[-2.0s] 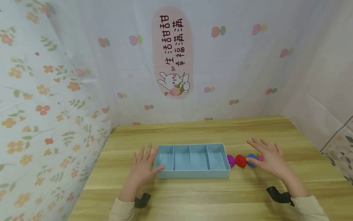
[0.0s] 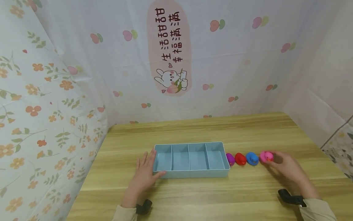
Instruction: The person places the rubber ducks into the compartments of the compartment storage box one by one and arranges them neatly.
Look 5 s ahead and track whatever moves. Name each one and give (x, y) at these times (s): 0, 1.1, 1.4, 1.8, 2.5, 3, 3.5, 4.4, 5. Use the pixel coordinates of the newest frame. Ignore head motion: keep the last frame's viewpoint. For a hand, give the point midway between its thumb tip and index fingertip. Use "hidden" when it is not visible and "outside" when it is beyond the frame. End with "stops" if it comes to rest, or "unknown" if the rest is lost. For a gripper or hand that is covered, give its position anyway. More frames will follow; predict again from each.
pink rubber duck: (266, 157) (249, 149) (239, 149) (227, 149) (208, 149) (196, 149) (182, 149) (162, 155) (162, 160)
right hand: (269, 158) (252, 150) (243, 149) (229, 150) (211, 150) (199, 151) (184, 151) (162, 157) (164, 162)

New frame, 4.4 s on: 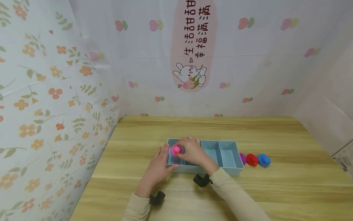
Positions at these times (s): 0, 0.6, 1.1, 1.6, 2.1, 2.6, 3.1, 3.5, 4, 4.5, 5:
right hand: (177, 152) (177, 157) (176, 158) (178, 155) (187, 152) (203, 151) (222, 151) (239, 152) (260, 155) (265, 158) (266, 161)

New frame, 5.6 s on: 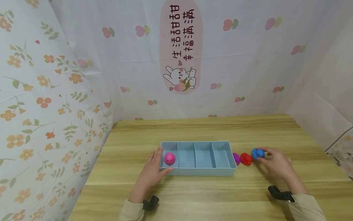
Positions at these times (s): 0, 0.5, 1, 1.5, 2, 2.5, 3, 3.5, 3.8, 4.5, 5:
blue rubber duck: (258, 154) (251, 148) (241, 146) (232, 146) (221, 144) (211, 145) (202, 147) (193, 150) (188, 152) (185, 158) (185, 159)
right hand: (259, 154) (254, 148) (243, 146) (234, 146) (223, 144) (213, 146) (203, 149) (194, 151) (189, 153) (186, 159) (186, 160)

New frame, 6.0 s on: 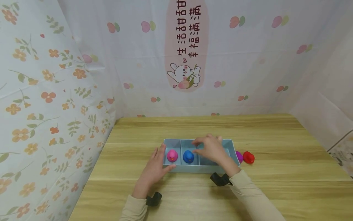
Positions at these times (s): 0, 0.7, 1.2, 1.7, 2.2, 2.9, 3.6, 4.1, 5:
red rubber duck: (249, 158) (249, 158) (249, 158) (249, 158) (249, 158) (251, 158) (251, 158) (251, 155) (247, 147)
right hand: (194, 149) (208, 151) (221, 151) (232, 151) (246, 155) (250, 158) (251, 159) (252, 157) (248, 148)

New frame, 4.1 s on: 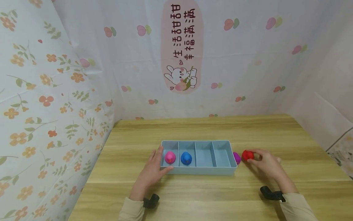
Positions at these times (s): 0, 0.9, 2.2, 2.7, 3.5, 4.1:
red rubber duck: (248, 155) (243, 147) (209, 149) (205, 154) (203, 156) (202, 157)
right hand: (250, 157) (245, 148) (210, 151) (206, 156) stops

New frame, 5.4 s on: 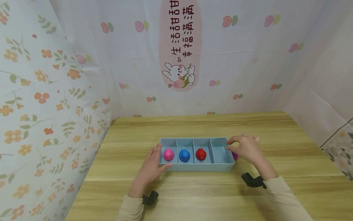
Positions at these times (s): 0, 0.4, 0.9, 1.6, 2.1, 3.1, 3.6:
purple rubber duck: (235, 156) (235, 156) (235, 155) (235, 153) (236, 146) (224, 147) (219, 151)
right hand: (229, 148) (236, 152) (236, 156) (235, 155) (237, 147) (225, 149) (221, 154)

